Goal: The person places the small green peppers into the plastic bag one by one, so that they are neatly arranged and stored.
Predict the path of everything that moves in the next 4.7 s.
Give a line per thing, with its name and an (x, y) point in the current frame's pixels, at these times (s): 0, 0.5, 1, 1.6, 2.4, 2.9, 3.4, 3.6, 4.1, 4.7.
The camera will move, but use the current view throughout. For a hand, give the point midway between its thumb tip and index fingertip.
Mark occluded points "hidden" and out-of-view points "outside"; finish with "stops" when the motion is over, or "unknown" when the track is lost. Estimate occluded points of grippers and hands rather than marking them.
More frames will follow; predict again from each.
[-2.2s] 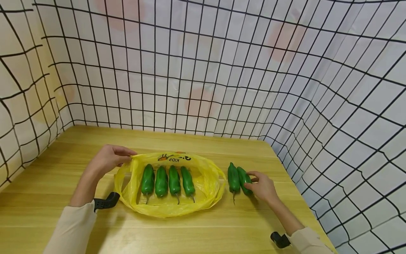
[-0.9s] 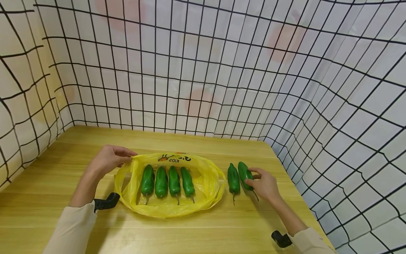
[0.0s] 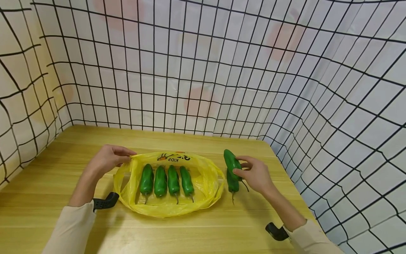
small green pepper: (233, 164) (220, 164) (205, 168) (190, 171) (179, 180) (172, 179) (170, 179) (169, 179) (166, 180) (165, 179)
right hand: (237, 163) (225, 164) (210, 167) (194, 171) (182, 177) (175, 176) stops

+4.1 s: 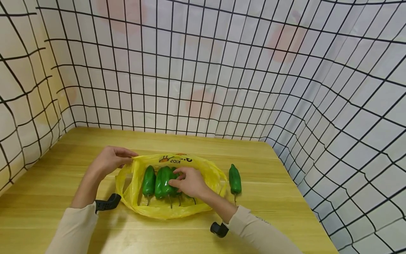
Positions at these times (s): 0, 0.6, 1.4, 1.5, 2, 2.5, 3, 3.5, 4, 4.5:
right hand: (174, 177) (176, 177) (202, 166) (205, 165) (224, 163) (238, 167) (238, 173) (238, 175) stops

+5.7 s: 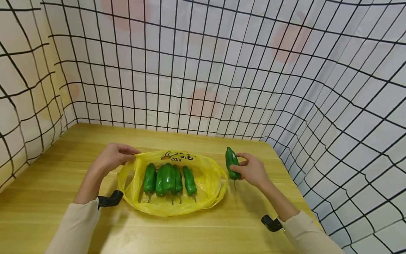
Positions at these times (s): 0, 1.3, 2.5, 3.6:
small green pepper: (232, 164) (205, 168) (189, 175) (184, 177)
right hand: (235, 160) (208, 164) (192, 171) (187, 173)

